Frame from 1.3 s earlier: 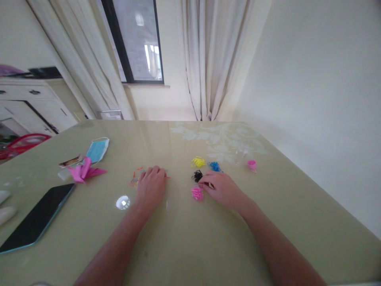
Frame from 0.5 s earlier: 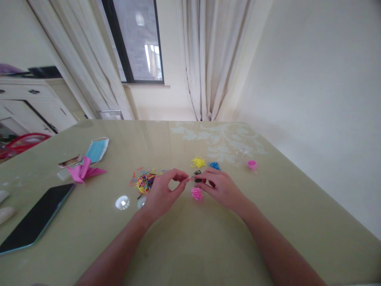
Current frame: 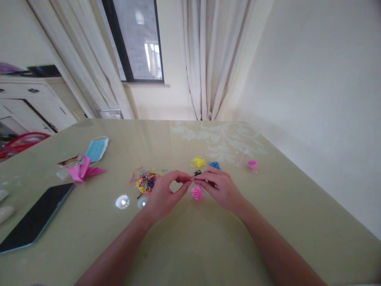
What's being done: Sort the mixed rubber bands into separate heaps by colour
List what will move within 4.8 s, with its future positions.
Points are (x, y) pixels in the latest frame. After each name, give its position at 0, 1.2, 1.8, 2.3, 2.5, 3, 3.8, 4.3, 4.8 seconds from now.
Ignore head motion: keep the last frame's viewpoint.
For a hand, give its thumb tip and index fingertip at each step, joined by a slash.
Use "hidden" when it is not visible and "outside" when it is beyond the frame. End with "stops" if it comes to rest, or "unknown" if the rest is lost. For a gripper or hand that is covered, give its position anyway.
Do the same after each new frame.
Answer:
red rubber band: (193, 180) (202, 174) (220, 175) hidden hidden hidden hidden hidden hidden
yellow rubber band: hidden hidden hidden (191, 177) (193, 180) (193, 179) (193, 178) (205, 165) (202, 160)
left hand: (189, 181)/(191, 180) (164, 177)/(165, 171) (161, 173)/(163, 176) (187, 177)/(189, 175) (190, 181)/(191, 177) (191, 181)/(192, 178) (189, 177)/(190, 180) (167, 173)/(167, 171) (170, 170)/(172, 172)
right hand: (196, 180)/(193, 181) (208, 172)/(204, 174) (223, 175)/(220, 177) (203, 175)/(200, 173) (195, 180)/(193, 180) (196, 178)/(194, 180) (198, 177)/(197, 182) (209, 166)/(207, 167) (205, 159)/(202, 161)

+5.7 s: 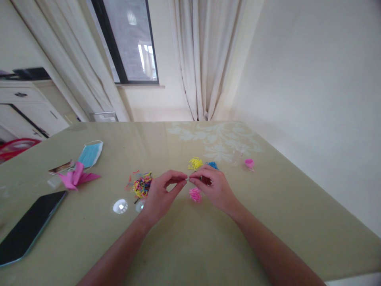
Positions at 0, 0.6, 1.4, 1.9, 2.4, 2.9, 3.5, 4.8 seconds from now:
blue rubber band: (188, 179) (188, 179) (189, 179) (189, 180) (190, 180) (189, 179) (190, 180) (214, 160)
left hand: (187, 181)/(186, 179) (186, 181)/(186, 178) (186, 180)/(185, 177) (188, 181)/(188, 178) (187, 180)/(188, 178) (188, 181)/(190, 175) (188, 180)/(188, 181) (157, 179)/(160, 182)
right hand: (189, 177)/(189, 180) (191, 178)/(190, 180) (193, 179)/(192, 181) (193, 180)/(192, 182) (193, 179)/(193, 183) (193, 180)/(193, 183) (194, 180)/(195, 184) (217, 159)/(217, 162)

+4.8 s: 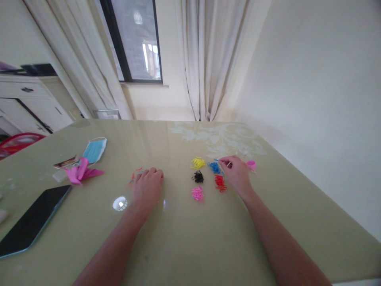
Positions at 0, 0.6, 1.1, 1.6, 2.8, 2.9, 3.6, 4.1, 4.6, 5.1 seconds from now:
black rubber band: hidden (188, 175) (192, 179) (194, 179) (194, 179) (194, 179) (200, 173) hidden hidden hidden
left hand: (159, 177)/(162, 181) (184, 175)/(186, 175) (190, 181)/(191, 179) (190, 182)/(191, 180) (189, 180)/(191, 179) (189, 180)/(191, 180) (157, 176)/(159, 180) (170, 169)/(171, 170) (190, 181)/(190, 178) (184, 176)/(187, 174)
right hand: (219, 159)/(219, 163) (202, 171)/(200, 170) (195, 179)/(193, 180) (198, 177)/(196, 178) (198, 178)/(195, 179) (198, 178)/(195, 179) (203, 171)/(200, 173) (204, 171)/(201, 172) (193, 180)/(191, 181) (196, 178)/(194, 181)

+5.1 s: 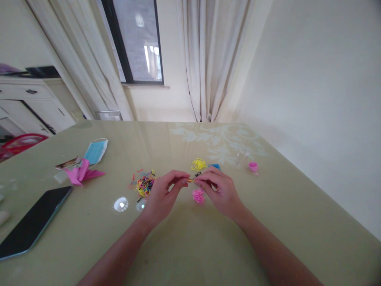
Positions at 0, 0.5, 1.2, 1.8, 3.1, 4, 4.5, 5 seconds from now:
yellow rubber band: (191, 180) (203, 166) hidden hidden hidden hidden hidden hidden
red rubber band: hidden hidden (167, 172) (190, 183) (222, 180) hidden hidden hidden
yellow rubber band: hidden (158, 203) (158, 203) hidden hidden (194, 187) (194, 186) (198, 177)
left hand: (185, 177)/(188, 176) (157, 176)/(159, 179) (165, 170)/(166, 174) (189, 183)/(187, 181) (165, 172)/(167, 174) (195, 186)/(192, 185) (188, 178)/(188, 185) (160, 178)/(160, 180)
right hand: (197, 180)/(195, 183) (207, 166)/(204, 167) (204, 172)/(201, 173) (191, 185)/(191, 186) (224, 180)/(225, 183) (194, 189)/(195, 189) (198, 185)/(196, 187) (202, 176)/(201, 180)

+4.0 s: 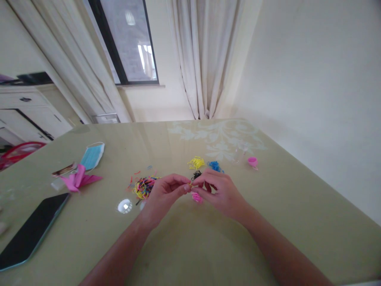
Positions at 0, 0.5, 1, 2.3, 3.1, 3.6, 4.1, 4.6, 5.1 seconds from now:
yellow rubber band: (192, 186) (192, 185) (197, 176) hidden hidden hidden hidden hidden hidden
black rubber band: hidden hidden hidden (189, 183) (190, 184) (193, 179) (201, 171) hidden hidden
left hand: (193, 186)/(190, 184) (186, 178)/(187, 185) (159, 178)/(160, 181) (190, 181)/(188, 182) (186, 181)/(185, 186) (178, 176)/(178, 180) (161, 180)/(162, 182) (161, 177)/(162, 178) (178, 178)/(180, 178)
right hand: (192, 188)/(193, 188) (196, 184)/(194, 187) (200, 175)/(200, 179) (191, 182)/(190, 185) (194, 183)/(193, 190) (198, 178)/(196, 182) (205, 171)/(202, 171) (205, 172)/(201, 173) (196, 178)/(193, 175)

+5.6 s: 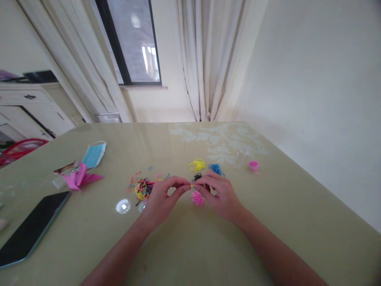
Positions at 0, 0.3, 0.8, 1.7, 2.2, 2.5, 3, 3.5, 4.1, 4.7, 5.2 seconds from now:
yellow rubber band: (192, 186) (193, 185) (200, 162) hidden hidden hidden hidden hidden hidden hidden hidden
blue rubber band: (168, 175) (168, 175) (169, 176) (188, 184) (192, 186) (194, 185) (204, 179) (219, 162) hidden hidden hidden
blue rubber band: hidden hidden hidden hidden hidden hidden hidden hidden (181, 172) (193, 186) (194, 186)
left hand: (188, 185)/(190, 186) (184, 181)/(187, 183) (167, 179)/(168, 180) (185, 184)/(186, 184) (191, 189)/(191, 186) (190, 187)/(191, 186) (175, 184)/(181, 181) (168, 183)/(169, 186) (176, 176)/(178, 175) (188, 187)/(190, 186) (189, 188)/(192, 188)
right hand: (195, 185)/(193, 188) (198, 184)/(195, 188) (204, 161)/(202, 163) (193, 185)/(191, 181) (194, 187)/(190, 186) (196, 184)/(194, 187) (208, 176)/(205, 183) (221, 161)/(220, 162) (215, 163)/(211, 163) (199, 186)/(195, 186) (198, 188)/(195, 186)

